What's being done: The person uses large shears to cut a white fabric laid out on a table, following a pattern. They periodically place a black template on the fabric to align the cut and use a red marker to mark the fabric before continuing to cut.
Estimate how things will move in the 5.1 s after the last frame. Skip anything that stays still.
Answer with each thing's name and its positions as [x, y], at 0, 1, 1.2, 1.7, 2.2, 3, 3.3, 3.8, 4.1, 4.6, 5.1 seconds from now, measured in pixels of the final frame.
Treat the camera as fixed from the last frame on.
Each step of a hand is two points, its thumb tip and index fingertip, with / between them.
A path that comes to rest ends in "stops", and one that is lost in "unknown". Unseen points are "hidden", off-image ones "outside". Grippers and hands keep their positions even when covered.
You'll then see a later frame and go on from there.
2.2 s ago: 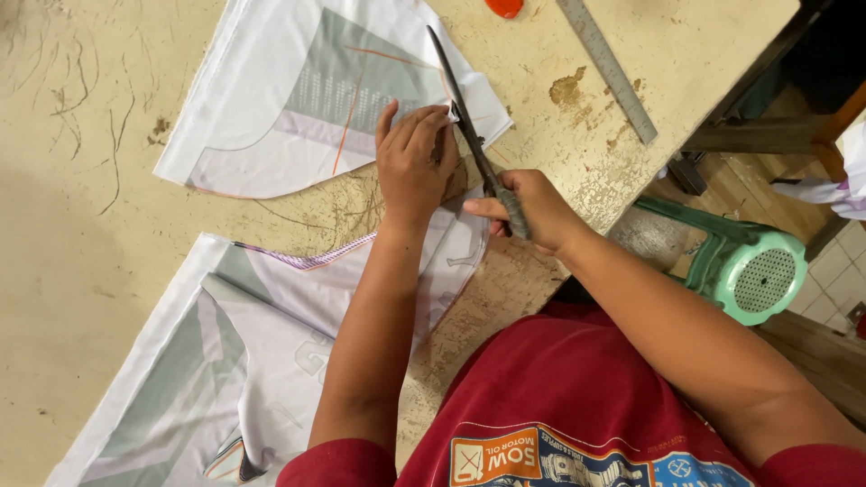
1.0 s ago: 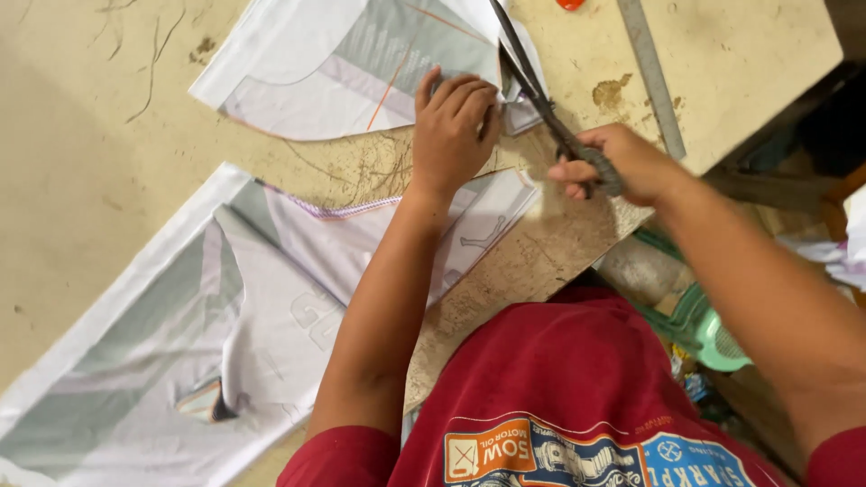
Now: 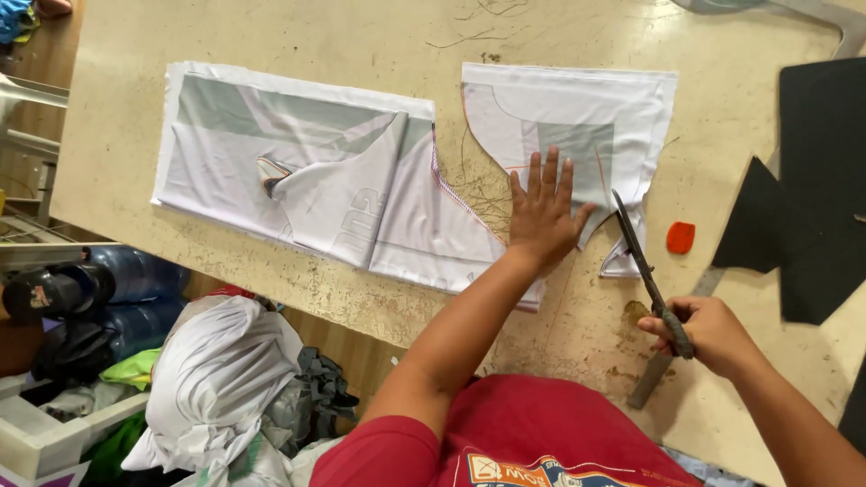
large black shears: [644, 271] [655, 271] [639, 259] [633, 269] [625, 244] [618, 226] [613, 211] [611, 185] [609, 185] [623, 184] [683, 147]
left hand: [596, 208]/[568, 158] [599, 207]/[562, 164] [598, 206]/[562, 163] [595, 203]/[564, 160] [595, 202]/[564, 161] [599, 209]/[564, 160] [601, 210]/[561, 160] [601, 213]/[564, 160] [602, 212]/[564, 160] [601, 210]/[563, 160] [614, 233]/[587, 197]
right hand: [639, 324]/[648, 327] [670, 316]/[683, 324] [638, 315]/[664, 315] [625, 316]/[645, 322] [608, 292]/[634, 301] [600, 277]/[623, 288] [593, 260]/[620, 268] [593, 234]/[618, 244] [591, 235]/[629, 242] [621, 227]/[638, 239] [739, 181]/[748, 165]

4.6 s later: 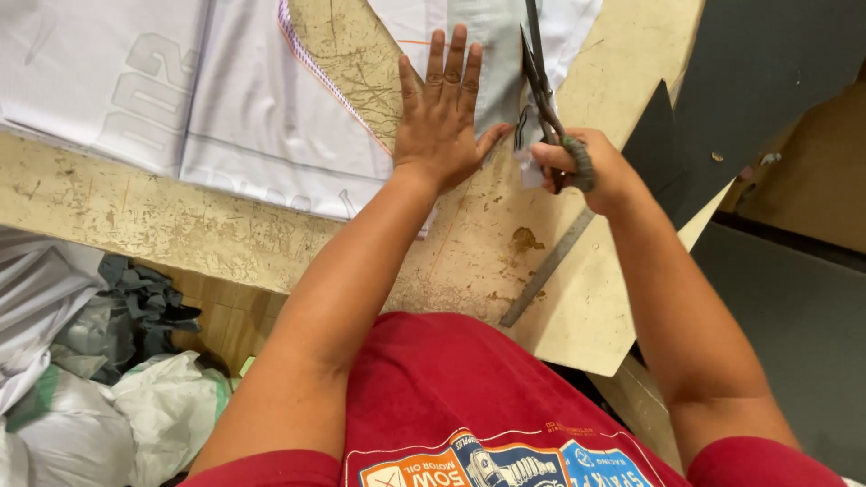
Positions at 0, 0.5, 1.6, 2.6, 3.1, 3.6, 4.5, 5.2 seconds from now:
large black shears: [541, 95] [601, 52] [553, 45] [509, 42] [477, 36] outside outside outside
white and grey sleeve fabric: [494, 38] [494, 38] [494, 38] [494, 38] [494, 38] [494, 38] outside hidden
left hand: [515, 127]/[477, 45] [523, 157]/[497, 105] [520, 149]/[498, 107] [514, 147]/[496, 106] [515, 147]/[496, 108] [510, 142]/[494, 94] [516, 142]/[503, 98] [519, 137]/[503, 92]
right hand: [531, 150]/[544, 166] [649, 110]/[658, 92] [612, 100]/[624, 72] [573, 72]/[573, 71] [543, 90]/[560, 55] [575, 42]/[577, 11] [527, 19]/[518, 5] unknown

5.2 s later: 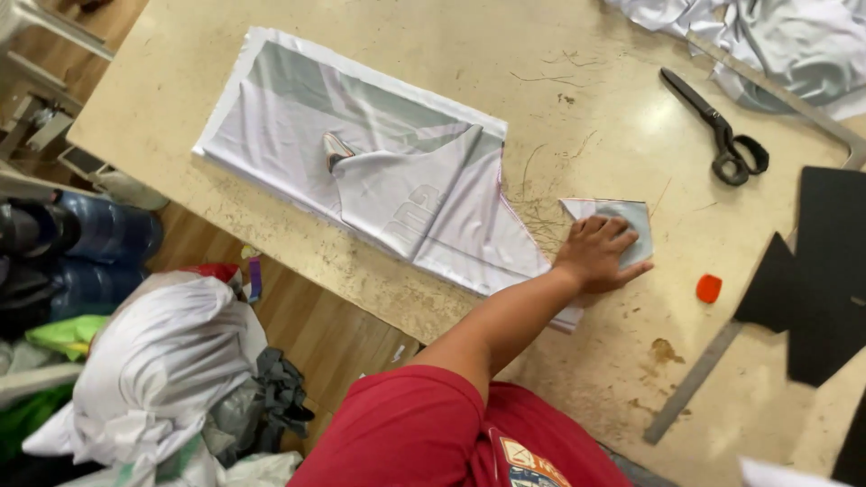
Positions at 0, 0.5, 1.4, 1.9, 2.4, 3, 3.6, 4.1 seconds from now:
small grey fabric cutout: [616, 223] [618, 218] [618, 227] [652, 238] stops
printed white jersey panel: [379, 176] [379, 176] [379, 176] [379, 176] [379, 176] [379, 176] [387, 180] [397, 182]
left hand: [651, 267]/[635, 239] [640, 274]/[633, 249] [489, 287]/[481, 252] [491, 286]/[483, 250] [477, 279]/[485, 238] [477, 280]/[488, 232] [378, 198]/[349, 165] [364, 170]/[334, 141]

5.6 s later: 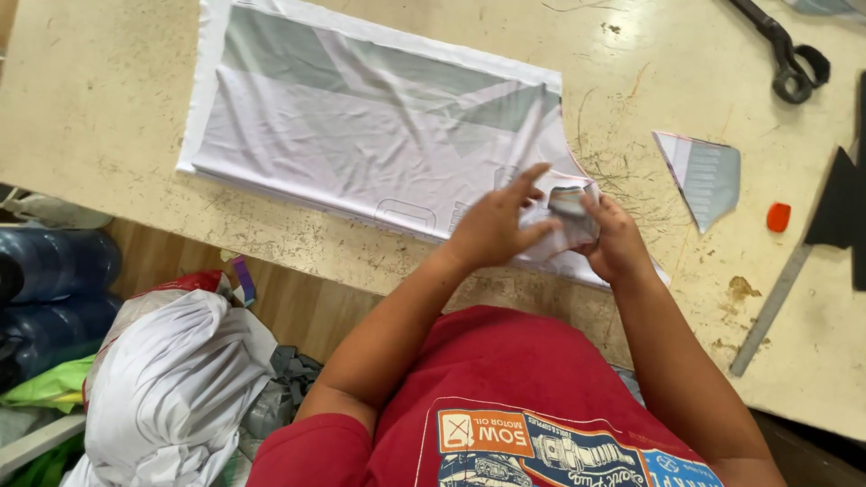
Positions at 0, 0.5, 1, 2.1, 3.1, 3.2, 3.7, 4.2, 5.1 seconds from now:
printed white jersey panel: [413, 149] [437, 156] [432, 171] [441, 147] [436, 152] [437, 151] [448, 170] [454, 182] [466, 173]
left hand: [548, 223]/[540, 165] [465, 176]/[437, 135] [354, 169]/[328, 155] [250, 89]/[227, 88] [263, 84]/[257, 81] [271, 94]/[273, 88] [305, 163]/[314, 173] [261, 163]/[273, 170] [378, 152]/[366, 115]
right hand: [591, 191]/[574, 188] [614, 203]/[629, 199] [595, 222]/[620, 209] [588, 206]/[618, 202] [586, 204]/[615, 202] [585, 204]/[614, 203] [583, 207]/[611, 203] [586, 212]/[615, 203] [618, 225]/[635, 216]

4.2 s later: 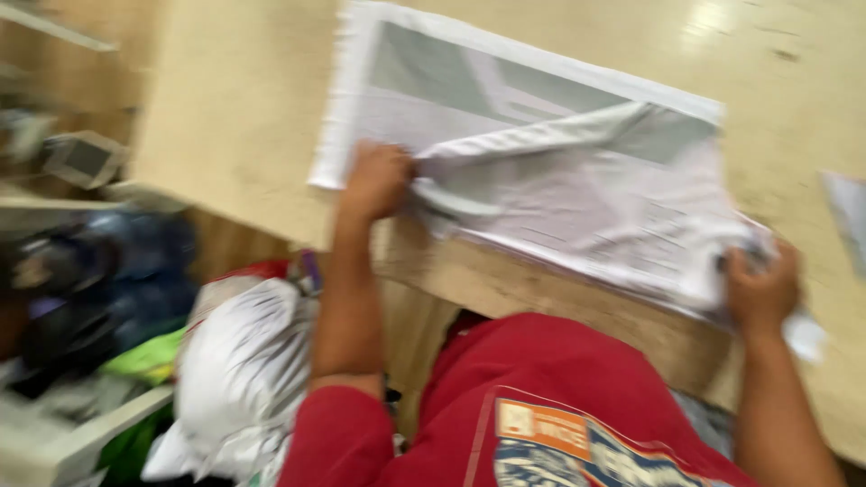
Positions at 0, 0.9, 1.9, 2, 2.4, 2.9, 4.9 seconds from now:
small grey fabric cutout: [850, 216] [850, 216] [850, 216] [850, 216] [850, 216] outside outside
printed white jersey panel: [575, 203] [589, 198] [601, 222] [605, 224] [581, 216] [589, 219] [590, 212]
left hand: [405, 182]/[413, 188] [523, 177]/[513, 136] [587, 202]/[578, 186] [608, 206]/[600, 183] [641, 215]/[627, 185] [643, 217]/[631, 190] [655, 160]/[633, 139]
right hand: [736, 251]/[772, 245] [777, 270]/[797, 262] [781, 279]/[777, 264] [779, 280]/[775, 265] [786, 274]/[800, 268] outside outside

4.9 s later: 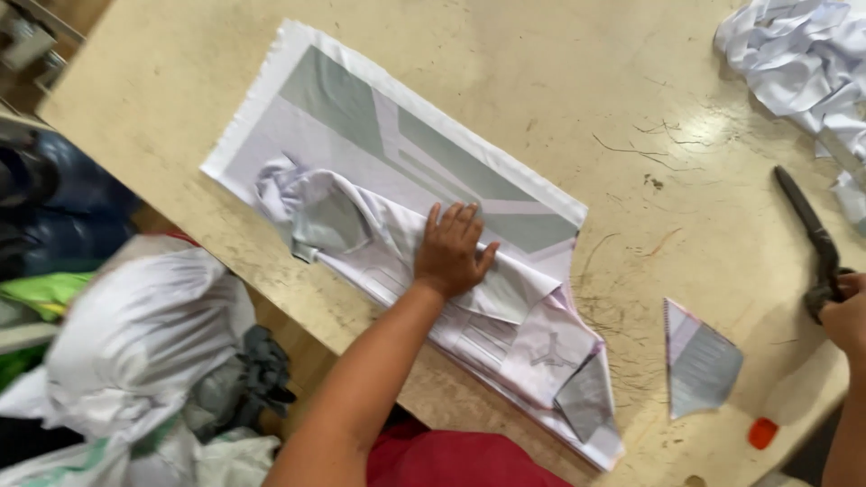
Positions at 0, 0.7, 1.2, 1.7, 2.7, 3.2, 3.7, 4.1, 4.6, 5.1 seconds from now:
large black shears: [821, 246] [726, 314] [635, 260] [622, 249] [586, 225] [563, 205] [558, 199] [529, 179] [505, 167] [506, 163]
right hand: [826, 296]/[835, 273] [727, 360]/[737, 359] [661, 314]/[675, 303] [645, 300]/[657, 288] [608, 273]/[626, 264] [580, 256]/[603, 245] [572, 253]/[599, 236] [552, 231]/[570, 222] [530, 209]/[547, 203] [529, 216]/[543, 206]

